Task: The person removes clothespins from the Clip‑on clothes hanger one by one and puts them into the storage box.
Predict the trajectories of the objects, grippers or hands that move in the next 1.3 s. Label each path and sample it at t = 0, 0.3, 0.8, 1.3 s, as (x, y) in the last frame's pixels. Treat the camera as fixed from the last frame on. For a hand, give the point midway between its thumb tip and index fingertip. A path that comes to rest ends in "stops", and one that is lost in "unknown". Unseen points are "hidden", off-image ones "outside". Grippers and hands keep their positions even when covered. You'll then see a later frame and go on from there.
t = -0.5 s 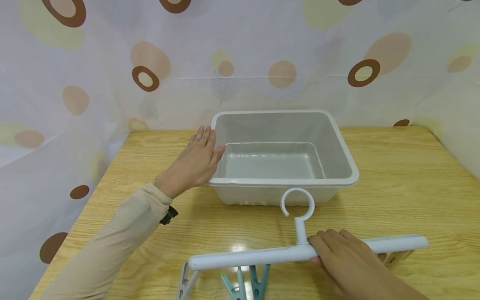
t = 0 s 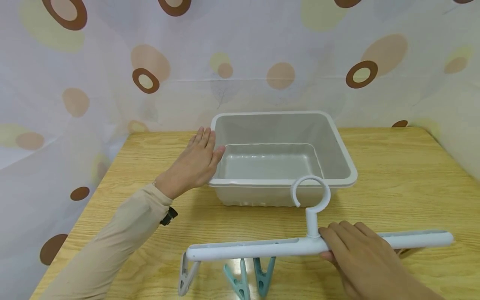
white clip-on clothes hanger: (313, 245) (324, 231) (331, 207) (335, 177)
grey clothespin: (187, 274) (193, 252) (197, 226) (202, 192)
light teal clothespin: (239, 283) (246, 264) (250, 237) (253, 204)
dark teal clothespin: (263, 278) (270, 260) (274, 235) (278, 202)
beige clothespin: (409, 252) (424, 245) (431, 220) (432, 196)
right hand: (324, 237) (335, 229) (341, 207) (345, 182)

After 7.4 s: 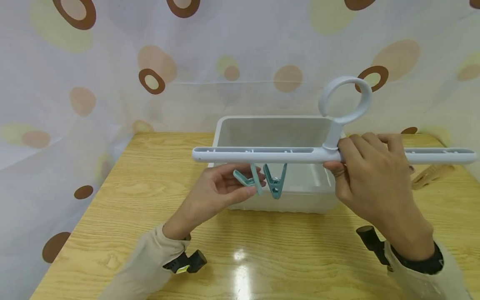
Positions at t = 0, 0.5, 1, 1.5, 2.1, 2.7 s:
white clip-on clothes hanger: (330, 154) (325, 158) (329, 158) (327, 161) (322, 161) (328, 154)
light teal clothespin: (250, 180) (244, 185) (238, 180) (233, 175) (217, 170) (231, 171)
beige clothespin: (431, 175) (425, 175) (429, 177) (425, 177) (426, 197) (429, 177)
left hand: (261, 179) (262, 181) (256, 181) (244, 174) (229, 162) (239, 168)
right hand: (338, 158) (336, 161) (339, 162) (338, 164) (331, 166) (339, 157)

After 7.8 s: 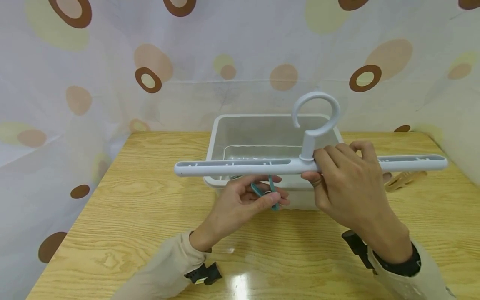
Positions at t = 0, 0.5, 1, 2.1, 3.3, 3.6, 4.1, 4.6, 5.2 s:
white clip-on clothes hanger: (306, 165) (304, 166) (306, 168) (303, 172) (318, 179) (309, 176) (313, 171) (307, 176) (302, 176)
dark teal clothespin: (268, 192) (265, 193) (253, 186) (247, 186) (250, 206) (252, 192) (252, 187) (264, 196) (263, 188)
beige clothespin: (403, 179) (399, 180) (406, 185) (388, 209) (408, 185) (397, 194) (400, 190) (393, 190) (383, 184)
left hand: (283, 186) (281, 190) (269, 189) (267, 191) (271, 209) (270, 194) (270, 186) (275, 206) (274, 187)
right hand: (316, 168) (315, 167) (316, 170) (312, 179) (324, 184) (316, 179) (318, 174) (313, 180) (311, 178)

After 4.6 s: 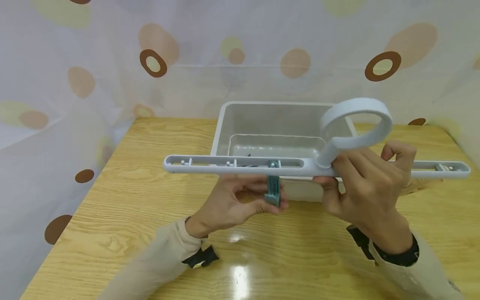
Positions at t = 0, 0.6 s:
beige clothespin: (420, 185) (408, 179)
left hand: (284, 199) (283, 179)

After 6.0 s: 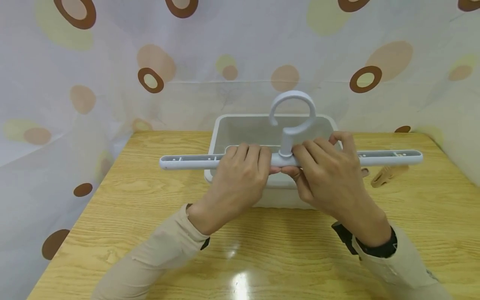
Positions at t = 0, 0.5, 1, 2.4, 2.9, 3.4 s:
white clip-on clothes hanger: (285, 159) (272, 150) (260, 147) (253, 155) stops
beige clothespin: (388, 174) (366, 171) (372, 166) hidden (391, 177) (392, 172)
left hand: (275, 161) (262, 152) (252, 147) (248, 155) stops
right hand: (295, 159) (350, 149) (410, 146) unknown

